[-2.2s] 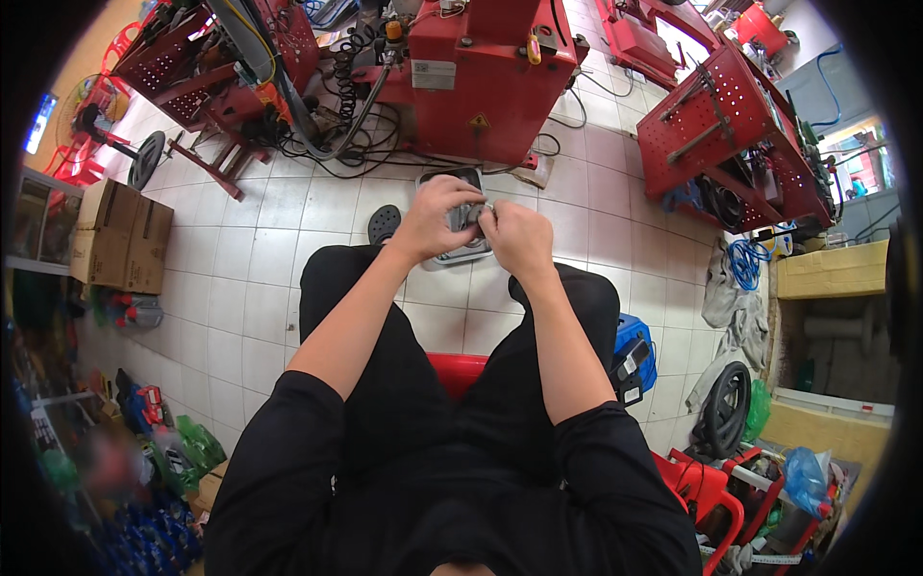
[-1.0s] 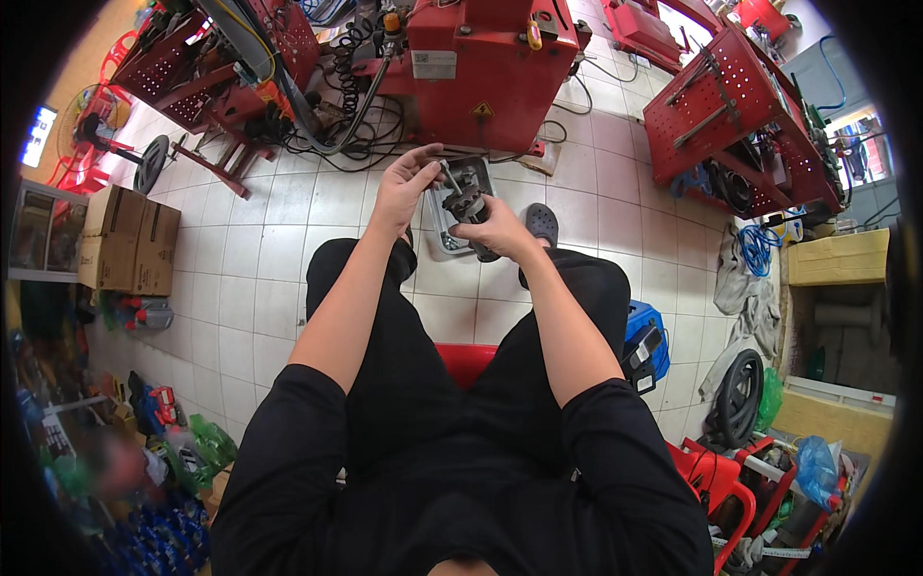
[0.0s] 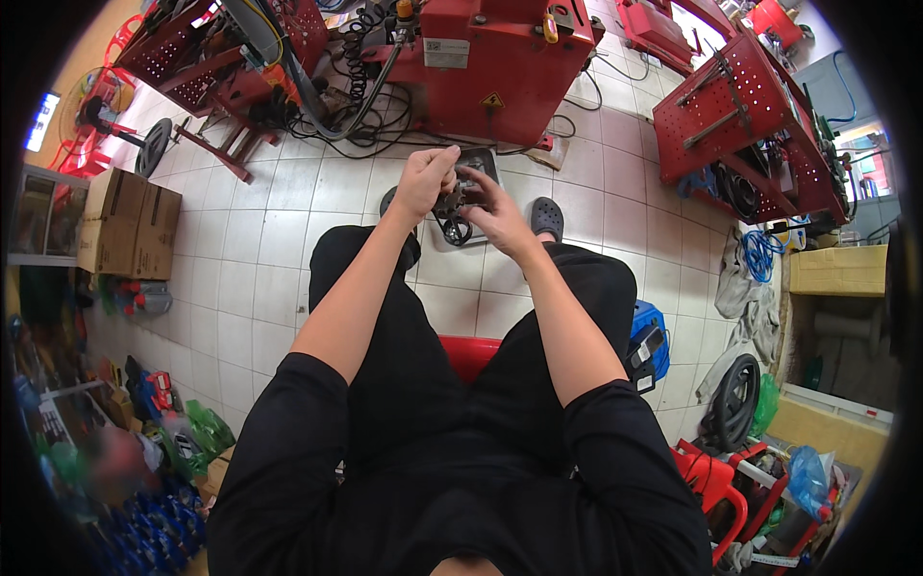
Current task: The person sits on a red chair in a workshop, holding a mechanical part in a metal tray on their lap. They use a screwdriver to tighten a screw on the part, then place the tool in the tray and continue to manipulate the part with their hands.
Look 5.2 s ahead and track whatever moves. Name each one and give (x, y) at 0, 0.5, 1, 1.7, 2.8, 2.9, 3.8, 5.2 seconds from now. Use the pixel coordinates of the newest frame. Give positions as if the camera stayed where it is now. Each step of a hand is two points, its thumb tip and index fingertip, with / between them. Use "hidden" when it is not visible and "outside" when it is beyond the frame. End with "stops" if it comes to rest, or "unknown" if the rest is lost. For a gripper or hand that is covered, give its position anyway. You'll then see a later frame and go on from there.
left hand: (453, 146)/(438, 176) (457, 142)/(446, 170) (438, 139)/(428, 167) (436, 141)/(425, 171) (437, 146)/(427, 173) (443, 150)/(434, 178) (450, 153)/(440, 181) (457, 167)/(447, 191)
right hand: (455, 215)/(463, 176) (452, 208)/(467, 183) (466, 203)/(476, 187) (438, 245)/(456, 255) (459, 217)/(488, 233) (464, 209)/(485, 210) (463, 225)/(483, 230) (453, 225)/(462, 186)

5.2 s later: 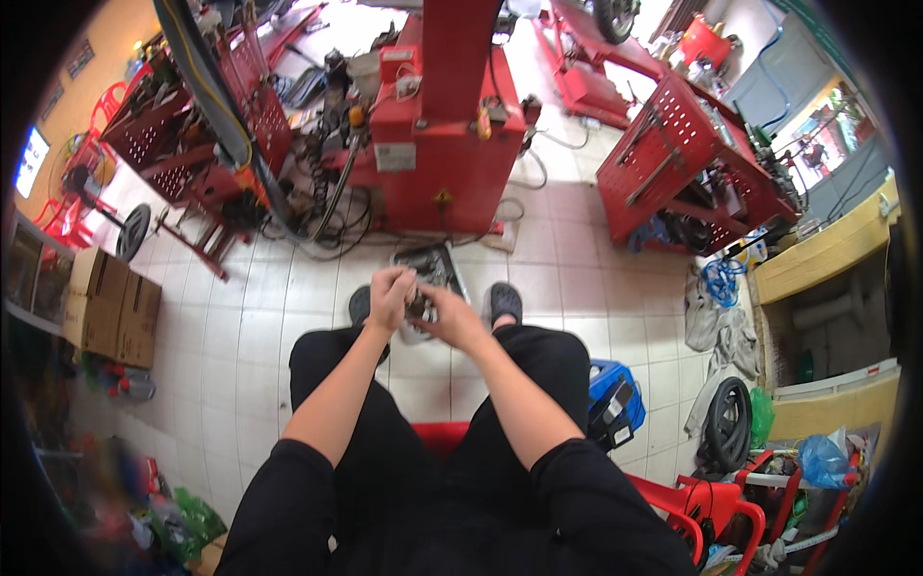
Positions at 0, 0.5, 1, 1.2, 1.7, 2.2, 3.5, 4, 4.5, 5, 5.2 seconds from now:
metal puller tool with sprocket and long bolt: (417, 305) (414, 301) (427, 311) (423, 319) (430, 318) (453, 294) (435, 307) (435, 329) (454, 492) (441, 538) (456, 501)
left hand: (410, 271)/(404, 293) (407, 268)/(398, 291) (428, 283)/(417, 303) (429, 285)/(414, 305) (438, 282)/(423, 303) (448, 256)/(468, 256) (420, 272)/(414, 296) (437, 279)/(429, 307) (484, 422)/(445, 441) (449, 496)/(403, 509) (484, 483)/(436, 501)
right hand: (414, 322)/(419, 286) (413, 332)/(441, 335) (416, 332)/(426, 298) (409, 351)/(430, 336) (423, 341)/(434, 292) (428, 307)/(444, 266) (423, 332)/(436, 292) (448, 332)/(456, 296) (489, 475)/(516, 428) (508, 505)/(506, 439) (492, 477)/(485, 426)

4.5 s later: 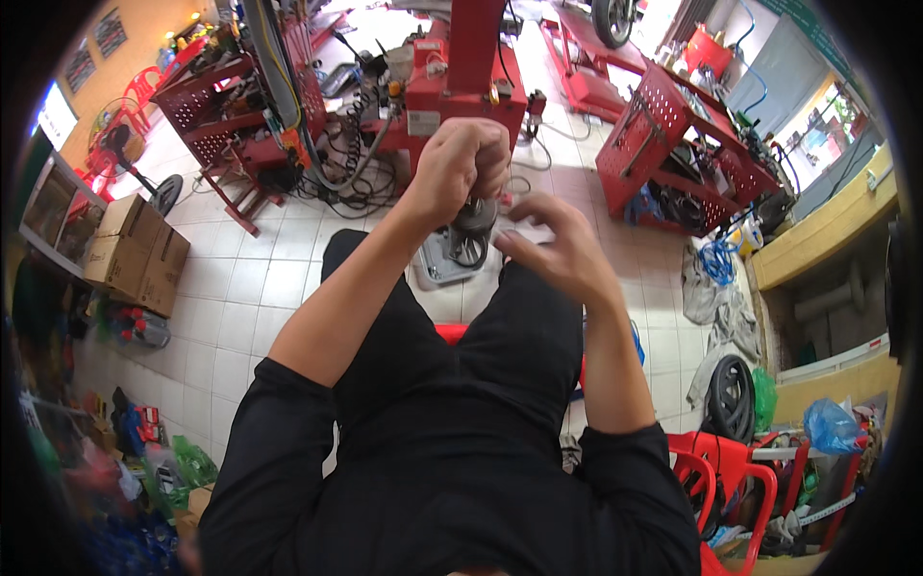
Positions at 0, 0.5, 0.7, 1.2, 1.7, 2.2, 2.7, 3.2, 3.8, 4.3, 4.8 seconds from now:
metal puller tool with sprocket and long bolt: (473, 219) (464, 228) (475, 232) (474, 229) (478, 239) (497, 232) (502, 235) (497, 242) (484, 251) (465, 242) (471, 239)
left hand: (492, 130)/(470, 161) (476, 104)/(449, 143) (492, 121)/(466, 156) (487, 132)/(465, 166) (491, 132)/(466, 166) (490, 111)/(521, 139) (485, 134)/(496, 137) (464, 142)/(480, 133) (474, 124)/(455, 174) (487, 144)/(464, 179) (477, 132)/(459, 173)
right hand: (499, 236)/(517, 216) (513, 228)/(509, 189) (500, 226)/(495, 197) (517, 250)/(532, 262) (499, 258)/(509, 185) (474, 255)/(475, 225) (488, 267)/(483, 240) (486, 270)/(480, 242) (471, 277)/(475, 235) (486, 238)/(483, 227) (480, 247)/(479, 243)

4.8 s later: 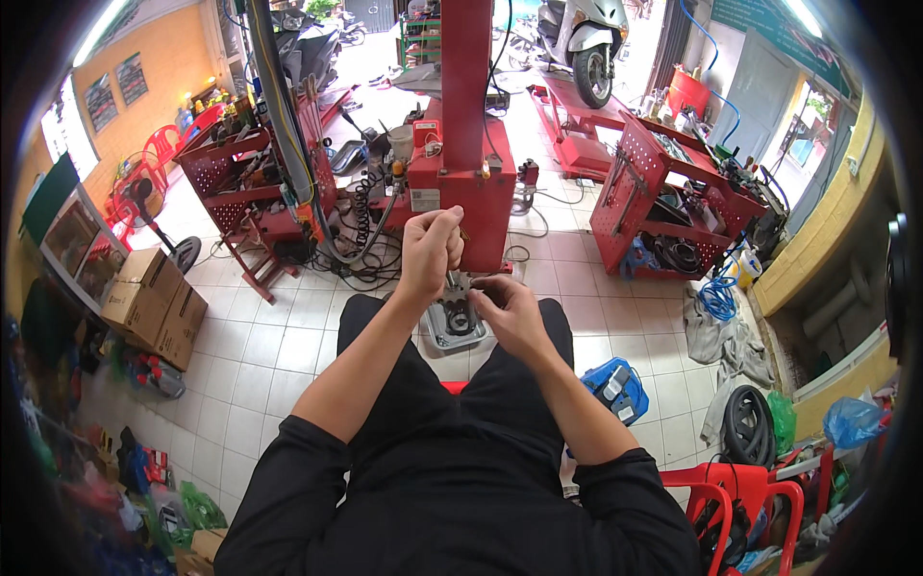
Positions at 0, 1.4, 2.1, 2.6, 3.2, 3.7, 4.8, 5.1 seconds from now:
left hand: (453, 206)/(442, 240) (458, 210)/(443, 242) (478, 215)/(459, 247) (473, 213)/(456, 246) (477, 216)/(456, 242) (482, 215)/(459, 243) (480, 220)/(454, 246) (472, 215)/(452, 242)
right hand: (465, 301)/(465, 299) (477, 428)/(470, 420) (475, 311)/(485, 256) (465, 320)/(478, 308) (471, 314)/(481, 267) (467, 324)/(475, 286) (462, 322)/(467, 282) (459, 334)/(465, 311)

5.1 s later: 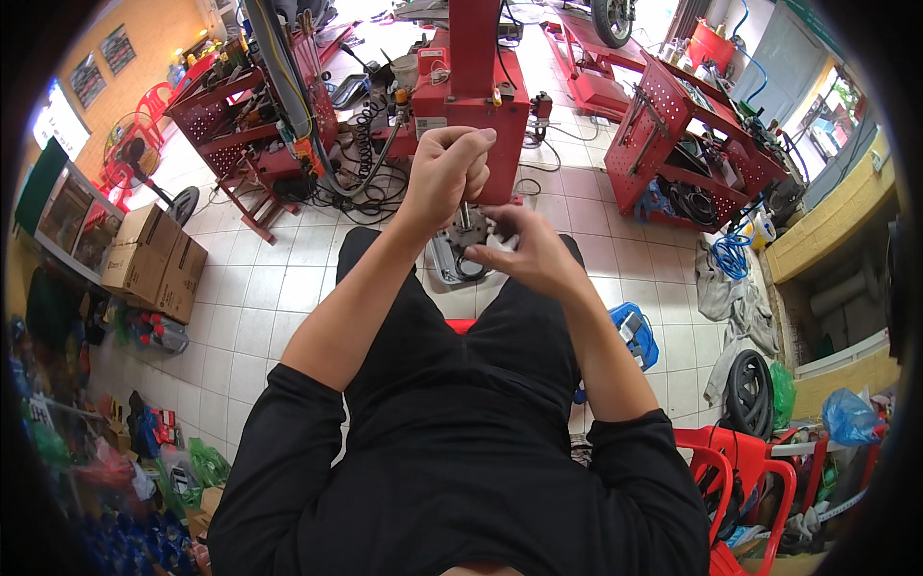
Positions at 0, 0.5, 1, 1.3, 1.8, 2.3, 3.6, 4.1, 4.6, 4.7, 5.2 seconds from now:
right hand: (471, 269)/(477, 244) (483, 270)/(490, 257) (468, 261)/(476, 212) (472, 288)/(484, 258) (475, 256)/(494, 218) (469, 260)/(477, 215) (466, 256)/(475, 212) (512, 383)/(532, 360) (475, 258)/(488, 197) (472, 257)/(481, 202) (472, 250)/(482, 210)

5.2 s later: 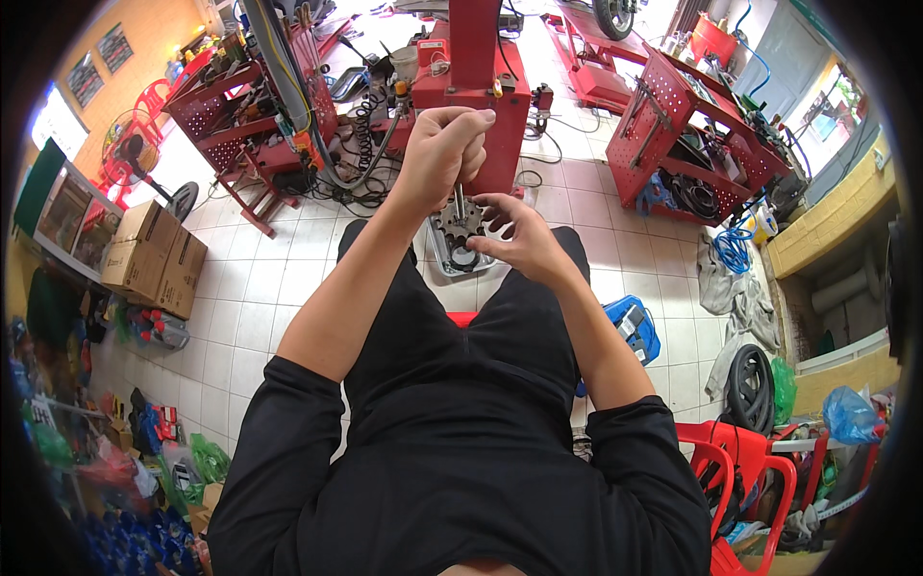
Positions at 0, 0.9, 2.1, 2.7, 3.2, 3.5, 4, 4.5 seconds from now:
metal puller tool with sprocket and long bolt: (461, 220) (466, 225) (492, 224) (490, 230) (489, 229) (488, 220) (482, 223) (480, 223)
left hand: (484, 112)/(466, 140) (458, 88)/(426, 123) (439, 116)/(477, 129) (422, 82)/(452, 97) (428, 85)/(456, 104) (437, 94)/(464, 111) (425, 126)/(448, 138) (417, 124)/(444, 133)
right hand: (469, 242)/(479, 202) (461, 265)/(466, 208) (503, 211)/(475, 225) (504, 218)/(471, 235) (503, 214)/(470, 233) (505, 203)/(470, 223) (499, 198)/(465, 225) (496, 201)/(464, 226)

